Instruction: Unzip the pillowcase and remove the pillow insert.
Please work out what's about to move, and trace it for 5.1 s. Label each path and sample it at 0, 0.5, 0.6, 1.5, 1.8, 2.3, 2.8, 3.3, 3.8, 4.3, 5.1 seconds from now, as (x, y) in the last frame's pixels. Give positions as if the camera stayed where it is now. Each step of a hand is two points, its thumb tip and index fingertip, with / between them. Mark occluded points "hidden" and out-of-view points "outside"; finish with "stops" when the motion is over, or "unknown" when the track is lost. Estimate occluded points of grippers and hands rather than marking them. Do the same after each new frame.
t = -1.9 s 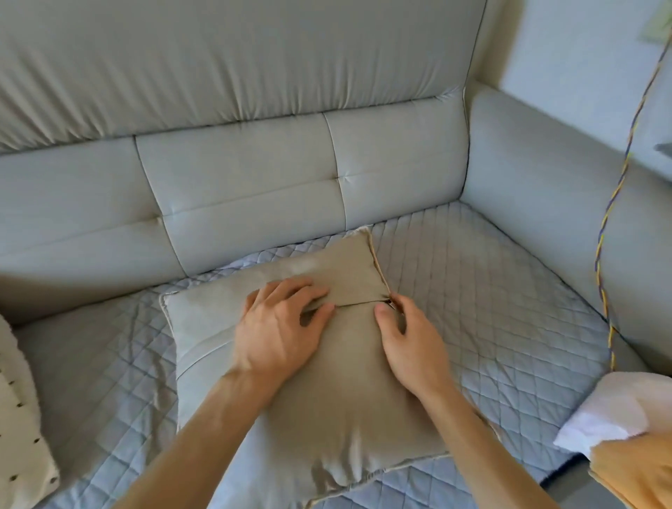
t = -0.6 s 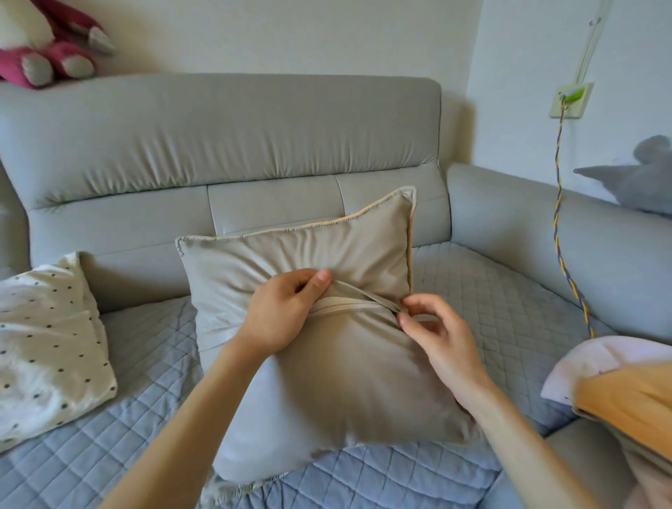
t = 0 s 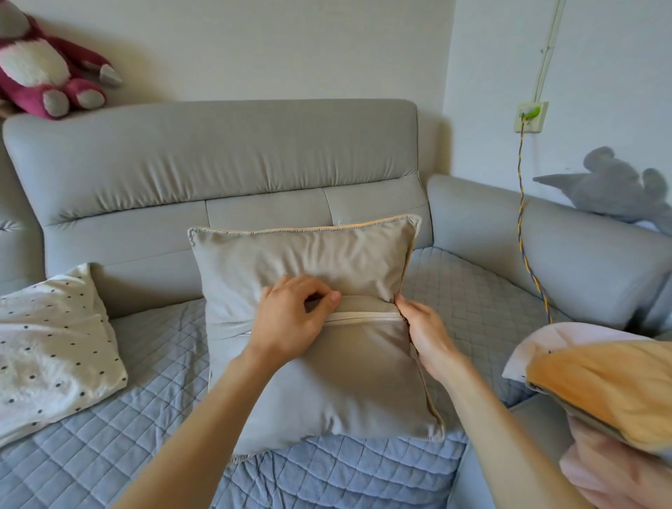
beige zippered pillowcase: (326, 338) (307, 339) (301, 342) (277, 361) (277, 432) (308, 439) (337, 429) (347, 442) (313, 440) (341, 454) (294, 437)
left hand: (337, 294)/(331, 302) (245, 307)/(245, 308) (253, 306)/(254, 309) (211, 321)/(217, 314) (210, 361)/(220, 376) (223, 332)/(225, 324) (387, 335)/(374, 341) (407, 346)/(392, 342) (427, 409)/(404, 402) (337, 354)/(336, 364) (159, 389)/(173, 418)
right hand: (394, 294)/(377, 304) (404, 305)/(399, 306) (362, 306)/(368, 287) (293, 281)/(298, 296) (295, 344)/(299, 356) (384, 365)/(385, 362) (410, 370)/(405, 377) (409, 377)/(406, 392) (411, 389)/(404, 402) (406, 377)/(402, 389) (389, 366)/(385, 373)

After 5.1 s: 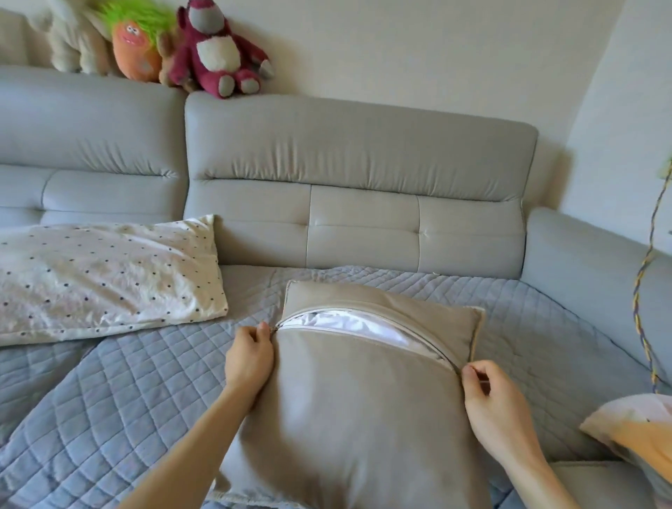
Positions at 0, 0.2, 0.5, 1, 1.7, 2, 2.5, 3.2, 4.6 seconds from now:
beige zippered pillowcase: (362, 394) (349, 390) (338, 389) (379, 389) (398, 410) (423, 409) (444, 403) (492, 416) (480, 395)
white pillow insert: (359, 327) (350, 332) (345, 332) (355, 323) (395, 357) (405, 335) (401, 345) (397, 346) (387, 416)
left hand: (261, 320)/(264, 346) (265, 316)/(271, 337) (269, 326)/(274, 344) (291, 347)/(294, 373) (445, 303)/(439, 293) (444, 276)/(432, 276) (451, 281)/(440, 280) (389, 296)/(417, 288) (379, 285)/(389, 279)
right hand: (462, 365)/(457, 369) (407, 329)/(413, 314) (386, 304)/(384, 302) (374, 307)/(397, 279) (407, 360)/(445, 319) (411, 360)/(455, 306) (460, 306)/(453, 320) (433, 337)/(435, 331) (385, 327)/(394, 321)

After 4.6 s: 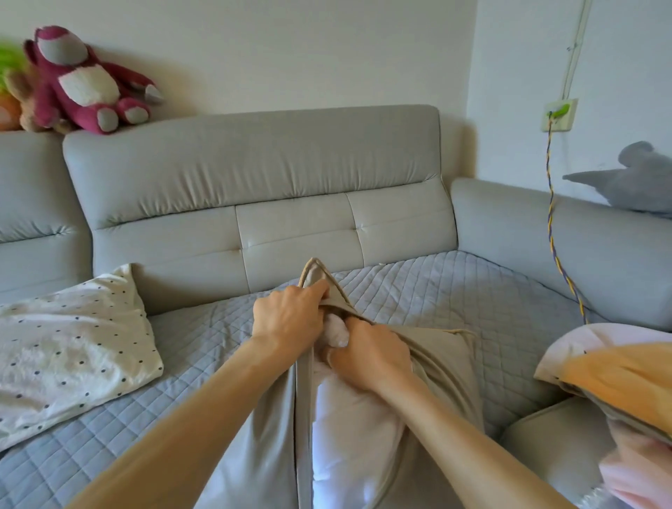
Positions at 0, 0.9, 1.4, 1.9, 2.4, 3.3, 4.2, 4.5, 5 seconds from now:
beige zippered pillowcase: (436, 383) (294, 423) (261, 379) (390, 466) (404, 473) (407, 492) (425, 485) (445, 507) (218, 211)
white pillow insert: (352, 436) (374, 417) (337, 385) (382, 377) (378, 372) (390, 395) (408, 390) (408, 404) (382, 299)
left hand: (313, 300)/(322, 290) (339, 309)/(347, 303) (333, 258)/(348, 214) (360, 306)/(352, 283) (326, 283)/(326, 283) (403, 292)/(387, 283) (394, 270)/(382, 276) (379, 286)/(365, 293) (384, 177)/(368, 184)
right hand: (329, 342)/(339, 331) (342, 363)/(368, 295) (340, 276)/(371, 255) (407, 301)/(431, 296) (424, 363)/(437, 340) (391, 322)/(445, 339) (409, 310)/(440, 329) (432, 345)/(471, 366) (435, 251)/(473, 269)

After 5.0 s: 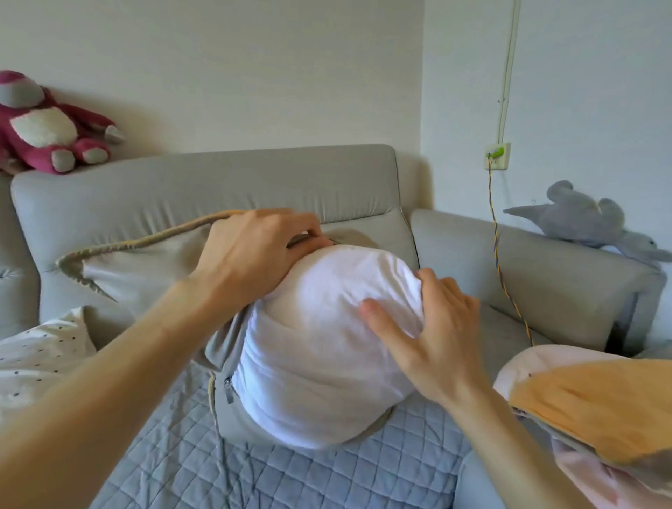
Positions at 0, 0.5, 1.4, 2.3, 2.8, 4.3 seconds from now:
beige zippered pillowcase: (168, 268) (174, 349) (185, 331) (180, 389) (335, 318) (321, 475)
white pillow insert: (326, 346) (324, 402) (318, 406) (336, 400) (341, 439) (309, 336)
left hand: (327, 230)/(316, 234) (323, 309)/(309, 306) (332, 301)/(319, 301) (284, 321)/(274, 307) (285, 327)/(284, 331) (198, 256)/(205, 277)
right hand: (369, 301)/(407, 312) (363, 367)/(379, 365) (307, 343)/(343, 334) (381, 343)/(395, 312) (311, 361)/(351, 356) (438, 253)/(435, 303)

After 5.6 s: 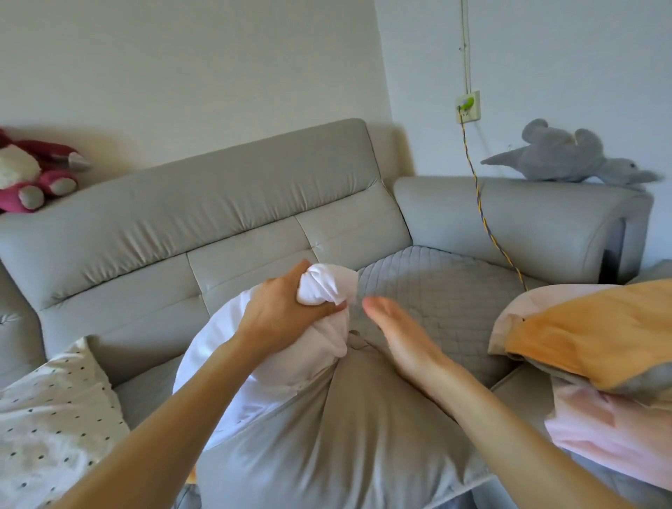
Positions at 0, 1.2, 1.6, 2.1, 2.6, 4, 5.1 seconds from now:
beige zippered pillowcase: (341, 436) (300, 407) (325, 328) (312, 298) (337, 314) (359, 324) (310, 255)
white pillow insert: (278, 362) (174, 361) (203, 391) (203, 384) (215, 398) (180, 447) (263, 408)
left hand: (348, 301)/(317, 289) (183, 252)/(123, 201) (287, 354)/(252, 291) (285, 320)/(268, 292) (310, 310)/(282, 302) (251, 317)/(220, 313) (148, 348)/(126, 362)
right hand: (362, 300)/(356, 306) (313, 298)/(334, 314) (285, 247)/(313, 253) (291, 312)/(323, 274) (317, 249)/(339, 253) (347, 244)/(363, 251) (307, 288)/(320, 284)

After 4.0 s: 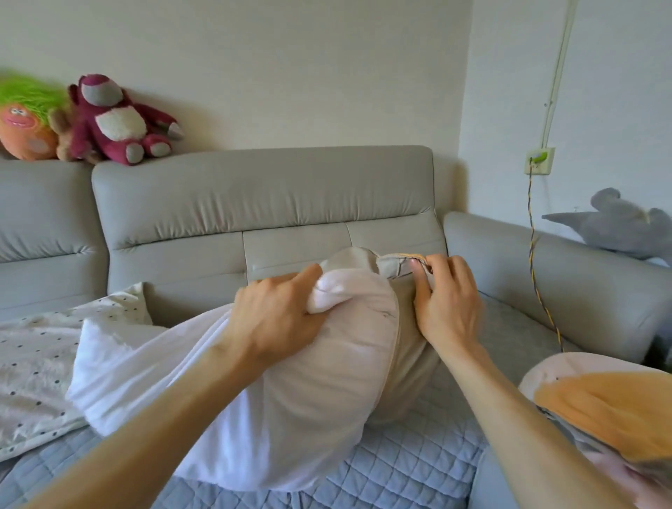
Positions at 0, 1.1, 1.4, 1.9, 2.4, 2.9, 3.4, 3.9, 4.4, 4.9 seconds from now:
beige zippered pillowcase: (410, 336) (381, 264) (398, 274) (457, 271) (445, 302) (445, 297) (453, 297) (334, 417) (294, 417) (290, 357)
white pillow insert: (273, 388) (308, 385) (302, 402) (309, 386) (297, 332) (304, 306) stops
left hand: (331, 303)/(305, 292) (222, 307)/(197, 314) (366, 307)/(336, 272) (324, 299)/(296, 294) (306, 222)/(281, 228) (371, 320)/(359, 292) (360, 355)/(357, 323) (310, 319)/(298, 350) (215, 328)/(219, 343) (165, 311)/(156, 308)
right hand: (417, 262)/(426, 272) (371, 292)/(383, 292) (386, 302)/(399, 305) (450, 266)/(462, 273) (446, 257)/(458, 256) (450, 276)/(464, 260) (465, 232)/(476, 240) (369, 307)/(376, 292) (386, 400)/(390, 405) (433, 320)/(433, 324)

